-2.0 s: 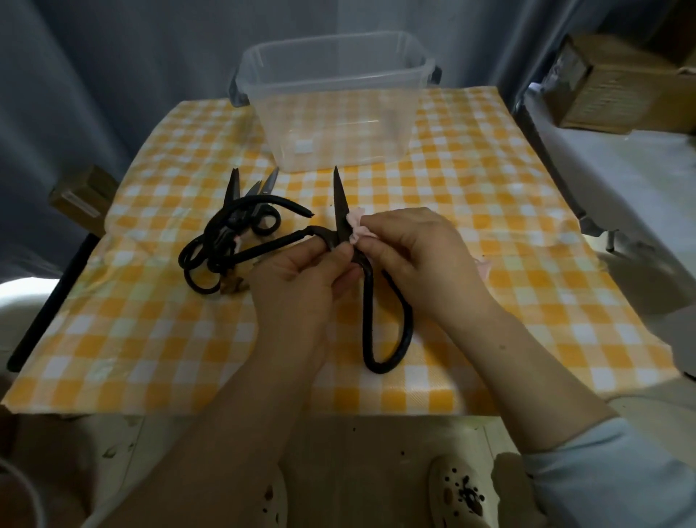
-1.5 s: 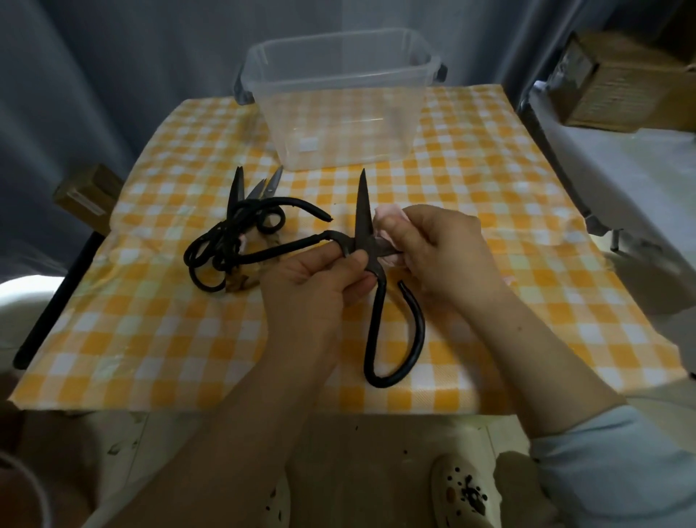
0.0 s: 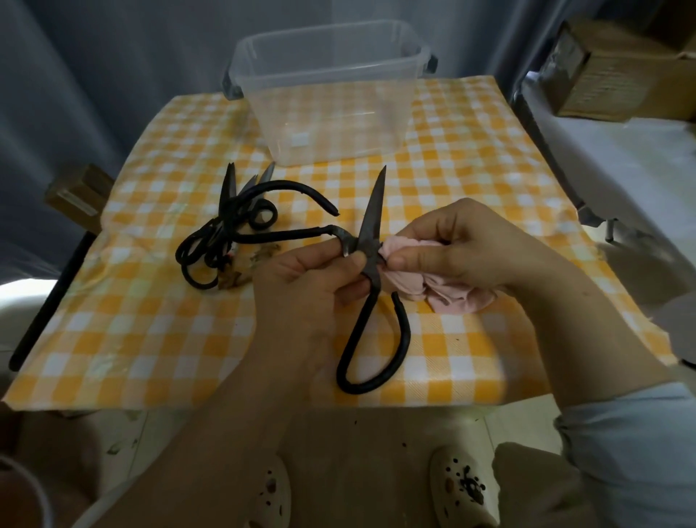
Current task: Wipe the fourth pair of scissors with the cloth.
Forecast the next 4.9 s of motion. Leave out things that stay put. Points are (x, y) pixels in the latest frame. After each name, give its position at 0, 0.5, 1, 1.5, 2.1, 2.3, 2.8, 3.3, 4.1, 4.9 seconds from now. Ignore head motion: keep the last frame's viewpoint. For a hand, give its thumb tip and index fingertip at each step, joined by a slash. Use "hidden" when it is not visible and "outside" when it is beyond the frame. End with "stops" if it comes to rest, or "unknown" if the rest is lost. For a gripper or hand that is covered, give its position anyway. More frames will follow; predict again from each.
large black loop-handled scissors: (367, 250) (369, 254) (371, 251) (370, 249) (332, 229) (335, 229) (358, 240) (375, 251) (388, 262) (375, 248)
pink cloth: (433, 281) (432, 285) (435, 288) (439, 289) (484, 288) (489, 252) (435, 246) (405, 239) (415, 240) (437, 244)
left hand: (364, 255)/(370, 241) (368, 258)/(383, 251) (370, 257)/(374, 244) (362, 255)/(367, 239) (325, 234)/(323, 216) (330, 235)/(337, 223) (354, 244)/(357, 228) (374, 261)/(380, 246) (385, 271)/(390, 270) (372, 258)/(377, 245)
right hand: (385, 259)/(379, 257) (386, 259)/(390, 274) (386, 263)/(389, 272) (388, 261)/(385, 268) (431, 261)/(434, 267) (449, 174)/(442, 201) (404, 209)/(403, 194) (375, 220)/(405, 222) (384, 220)/(425, 221) (402, 199)/(390, 215)

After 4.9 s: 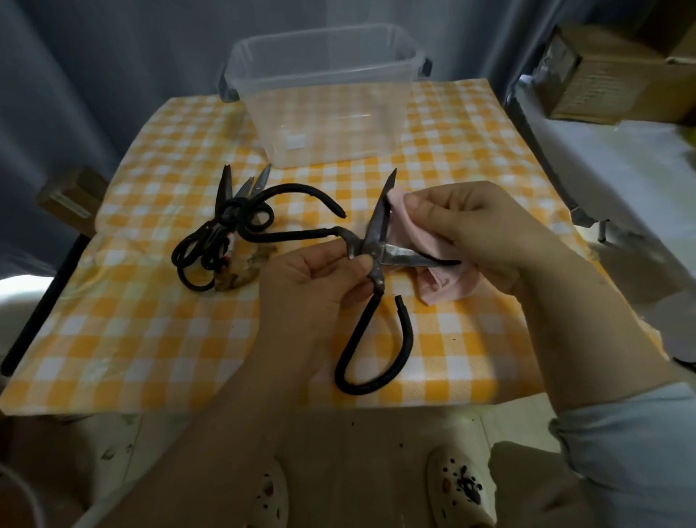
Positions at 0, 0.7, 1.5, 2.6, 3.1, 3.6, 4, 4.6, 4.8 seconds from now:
large black loop-handled scissors: (372, 250) (374, 253) (377, 259) (396, 271) (387, 272) (393, 269) (396, 278) (367, 255) (364, 250)
pink cloth: (433, 246) (418, 258) (406, 258) (424, 245) (417, 251) (420, 244) (444, 228) (412, 264) (424, 248)
left hand: (369, 260)/(374, 247) (373, 261)/(376, 243) (374, 265)/(377, 245) (388, 276)/(395, 263) (384, 274)/(391, 263) (387, 275)/(392, 260) (389, 284)/(397, 266) (366, 260)/(372, 241) (358, 256)/(362, 241)
right hand: (398, 201)/(387, 217) (384, 243)/(385, 191) (388, 256)/(380, 255) (402, 209)/(400, 229) (391, 226)/(393, 243) (400, 200)/(404, 232) (447, 176)/(438, 199) (369, 257)/(375, 257) (390, 214)/(392, 228)

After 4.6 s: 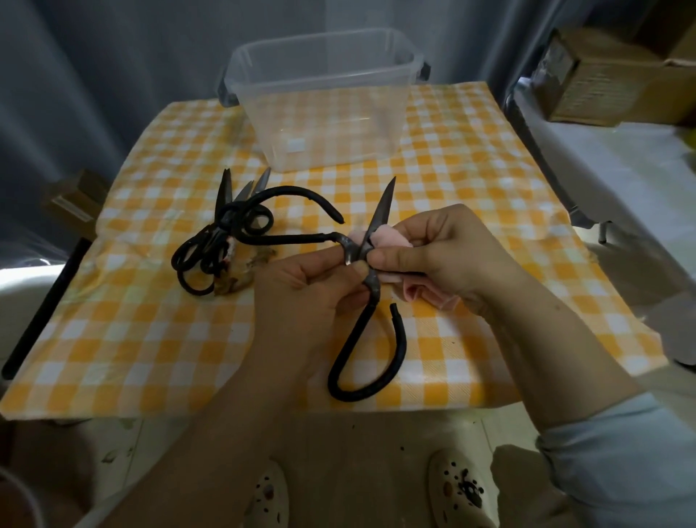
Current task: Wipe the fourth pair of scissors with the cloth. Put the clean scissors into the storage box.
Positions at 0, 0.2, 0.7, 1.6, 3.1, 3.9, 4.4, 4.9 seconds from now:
large black loop-handled scissors: (365, 259) (361, 253) (376, 266) (268, 239) hidden outside (278, 12) outside
pink cloth: (411, 267) (423, 250) (409, 261) (428, 228) (406, 225) stops
left hand: (365, 264)/(371, 245) (357, 260)/(360, 245) (370, 273)/(377, 263) (316, 245)/(315, 232) (234, 149)/(272, 164) (266, 62)/(259, 34) (259, 71)/(263, 88) (187, 146)/(174, 127)
right hand: (367, 261)/(373, 260) (388, 218)/(391, 231) (374, 217)/(383, 249) (428, 179)/(414, 171) (426, 130)/(360, 174) outside (330, 36)/(344, 63) (304, 25)/(297, 21)

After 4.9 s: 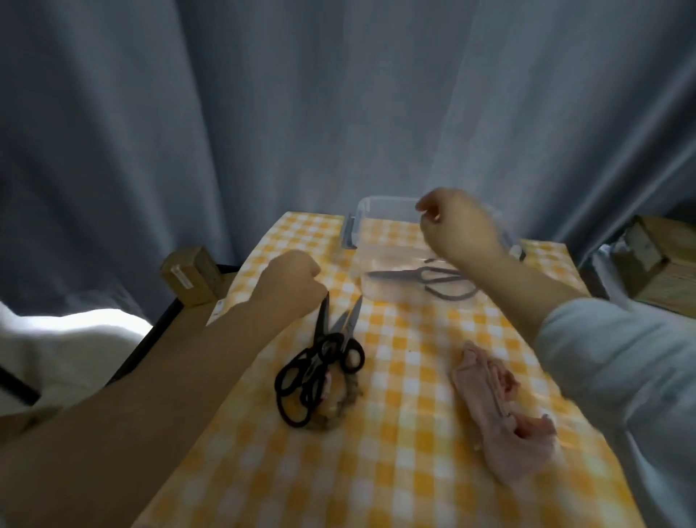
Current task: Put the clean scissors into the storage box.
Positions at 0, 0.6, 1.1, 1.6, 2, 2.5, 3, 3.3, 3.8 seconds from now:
bunch of small black-handled scissors: (328, 351) (330, 344) (335, 351) (470, 192) (432, 233) (420, 269) stops
scissors with brown wrapped handle: (315, 386) (315, 386) (315, 386) (315, 386) (315, 386) (319, 365) (426, 230) (450, 189) (430, 239)
left hand: (311, 285)/(312, 278) (335, 403)/(307, 385) (351, 385)/(330, 382) (352, 283)/(346, 285) (350, 329)/(322, 329) (332, 326)/(311, 330) (385, 205)/(389, 219) (386, 233)/(383, 227) (389, 247)/(385, 250)
right hand: (428, 216)/(421, 207) (322, 344)/(346, 349) (335, 334)/(331, 361) (466, 201)/(482, 184) (437, 226)/(440, 218) (399, 251)/(389, 240) (432, 271)/(426, 231) (474, 186)/(469, 180) (439, 225)/(436, 217)

